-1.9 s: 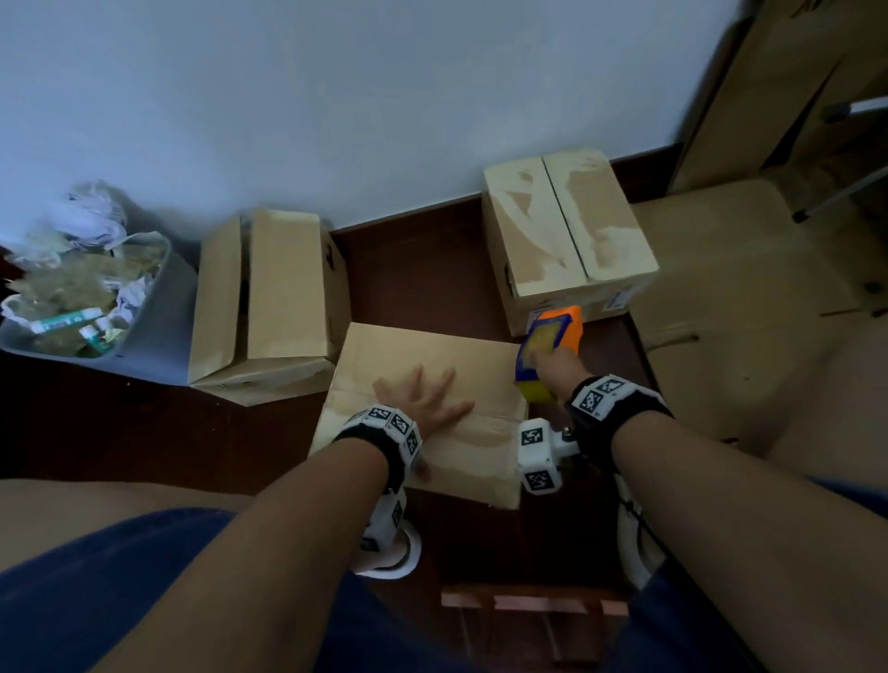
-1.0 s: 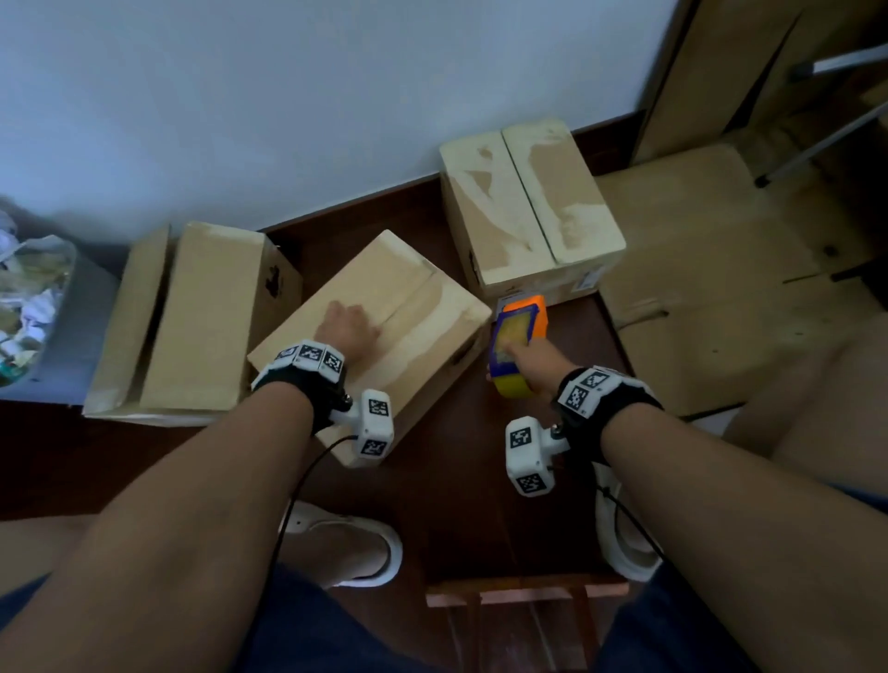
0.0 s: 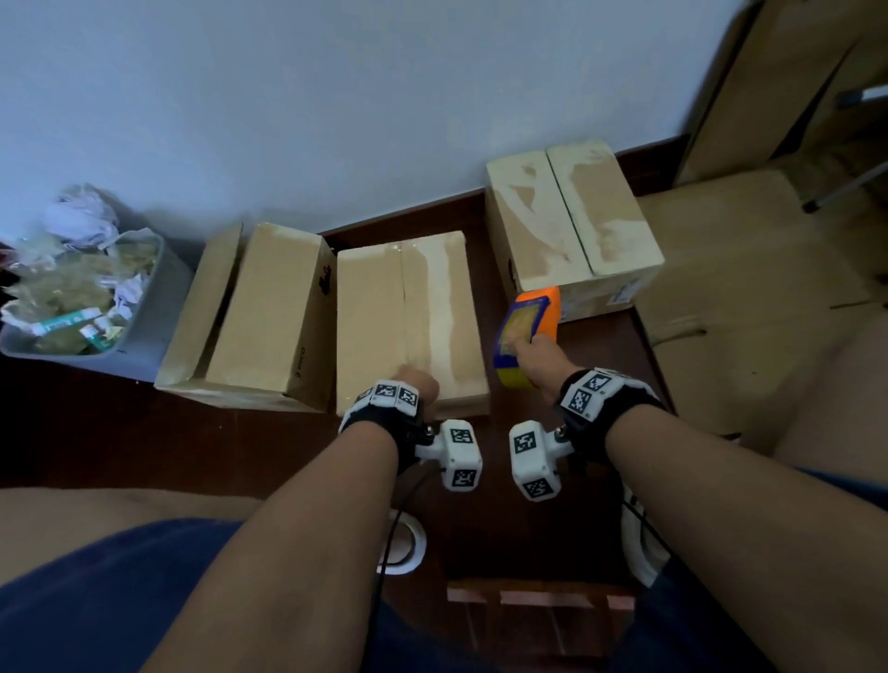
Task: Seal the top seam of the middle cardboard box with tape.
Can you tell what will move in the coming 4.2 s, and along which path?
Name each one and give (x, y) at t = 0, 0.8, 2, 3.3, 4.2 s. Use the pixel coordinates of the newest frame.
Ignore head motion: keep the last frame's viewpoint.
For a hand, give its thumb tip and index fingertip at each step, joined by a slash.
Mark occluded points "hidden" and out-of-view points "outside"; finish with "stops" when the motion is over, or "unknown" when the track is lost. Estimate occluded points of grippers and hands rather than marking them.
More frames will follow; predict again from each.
closed cardboard box with one pale stripe: (409, 322) (447, 285) stops
orange and blue tape dispenser: (526, 333) (544, 320) (483, 385) (485, 388) (461, 362)
left hand: (428, 398)/(414, 389) (442, 361)/(464, 316) (443, 342)/(427, 358) (357, 350)/(362, 353) (378, 381)/(376, 361)
right hand: (508, 337)/(509, 355) (540, 351)/(536, 346) (474, 371)/(502, 397) (464, 379)/(504, 387) (463, 363)/(481, 363)

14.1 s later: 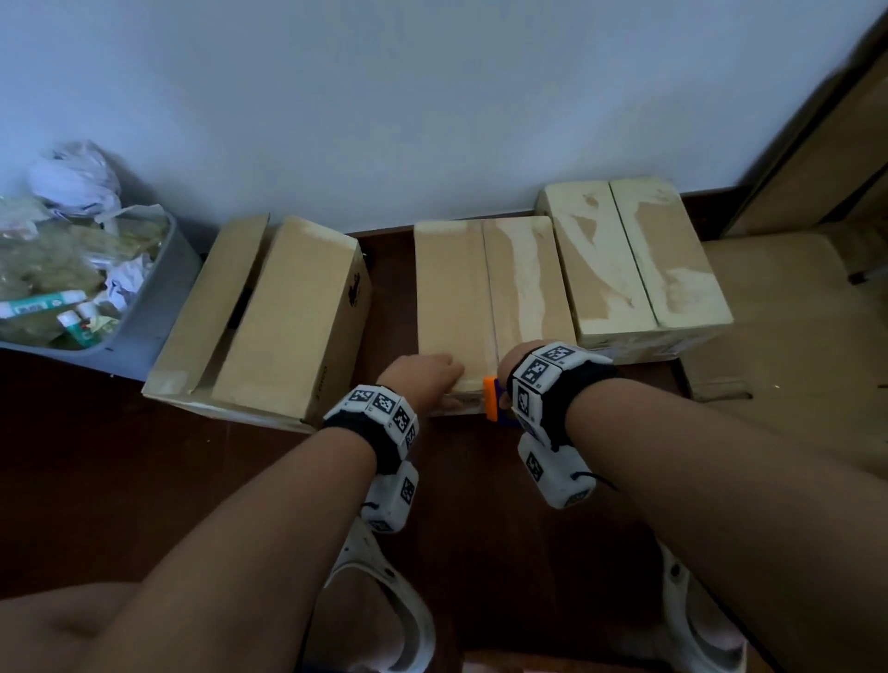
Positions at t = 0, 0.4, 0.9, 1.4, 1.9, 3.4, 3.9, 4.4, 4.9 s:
orange and blue tape dispenser: hidden (522, 401) (523, 402) (533, 403) (548, 398) (599, 377) (596, 374) (592, 371) (627, 380)
left hand: (458, 399)/(448, 376) (461, 387)/(469, 381) (476, 384)/(472, 376) stops

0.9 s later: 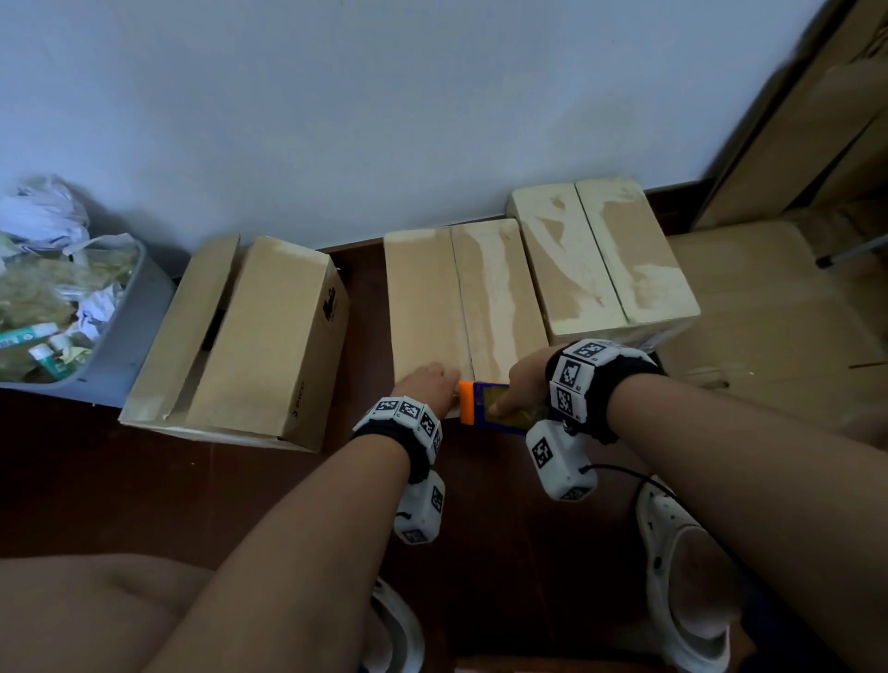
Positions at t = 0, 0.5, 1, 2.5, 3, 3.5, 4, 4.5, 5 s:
orange and blue tape dispenser: (495, 407) (504, 406) (519, 400) (571, 376) (568, 374) (564, 371) (598, 378) (579, 323) (462, 297)
left hand: (452, 391)/(449, 383) (454, 395)/(445, 381) (448, 397)/(442, 383) (446, 399)/(448, 387) (445, 394)/(451, 387) (447, 392)/(452, 386) (448, 394)/(448, 383) (439, 386)/(436, 378) (420, 369)/(420, 369)
right hand: (488, 407)/(525, 399) (501, 414)/(541, 409) (519, 410)/(558, 407) (575, 398)/(595, 403) unknown

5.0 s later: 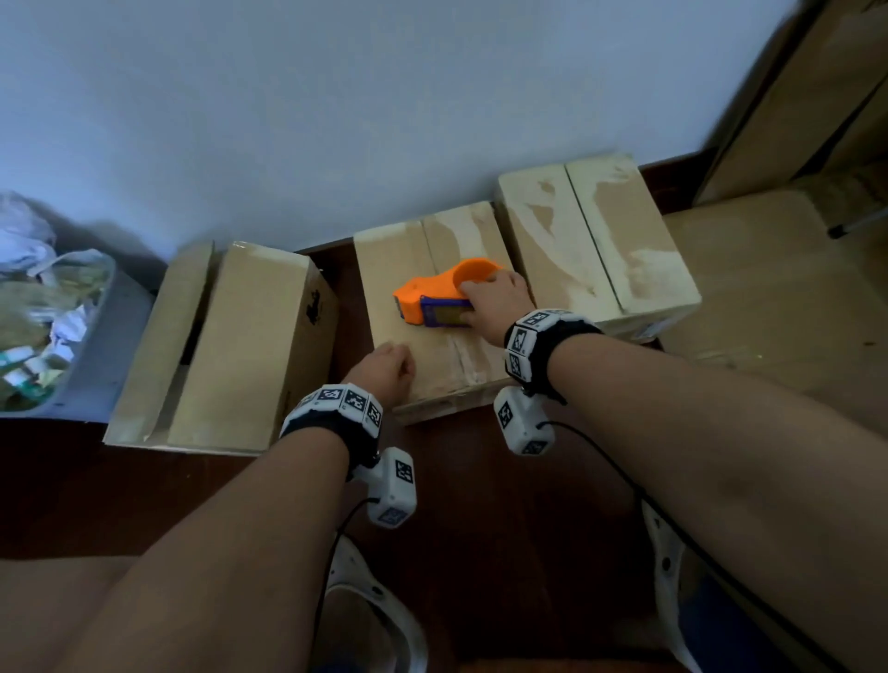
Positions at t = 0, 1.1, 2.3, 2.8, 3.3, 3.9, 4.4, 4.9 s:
left hand: (408, 372)/(408, 372) (436, 401)/(439, 395) (431, 395)/(438, 385) (483, 387)/(483, 381) (475, 389)/(480, 381) (475, 388)/(480, 382) (475, 387)/(480, 382) (447, 400)/(437, 387)
right hand: (461, 310)/(467, 300) (498, 366)/(475, 358) (552, 370)/(549, 376) (564, 356)/(543, 347) (532, 363)/(542, 349) (529, 362)/(530, 366) (526, 360)/(521, 368) (529, 359)/(534, 371)

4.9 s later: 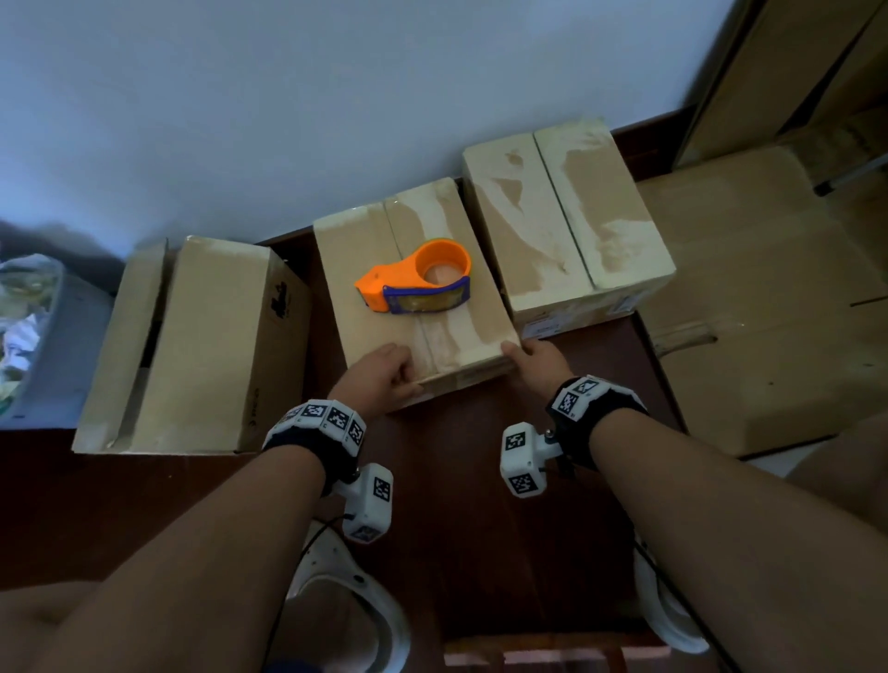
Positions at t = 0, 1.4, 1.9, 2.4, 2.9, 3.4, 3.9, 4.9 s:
closed cardboard box with one pale stripe: (416, 289) (416, 289) (416, 289) (418, 287) (410, 293) (399, 303) (396, 307) (374, 293)
orange and blue tape dispenser: (416, 279) (416, 279) (416, 279) (416, 279) (416, 279) (416, 279) (394, 296) (453, 323)
left hand: (417, 388)/(406, 377) (357, 391)/(354, 396) (368, 389)/(371, 390) (364, 382)/(365, 374) (351, 384)/(353, 397) (327, 387)/(323, 386) (375, 405)/(369, 343) (294, 363)/(251, 329)
right hand: (500, 341)/(509, 353) (513, 330)/(517, 340) (515, 330)/(510, 333) (514, 330)/(510, 335) (500, 343)/(501, 331) (522, 328)/(503, 316) (434, 308)/(425, 281) (443, 344)/(467, 364)

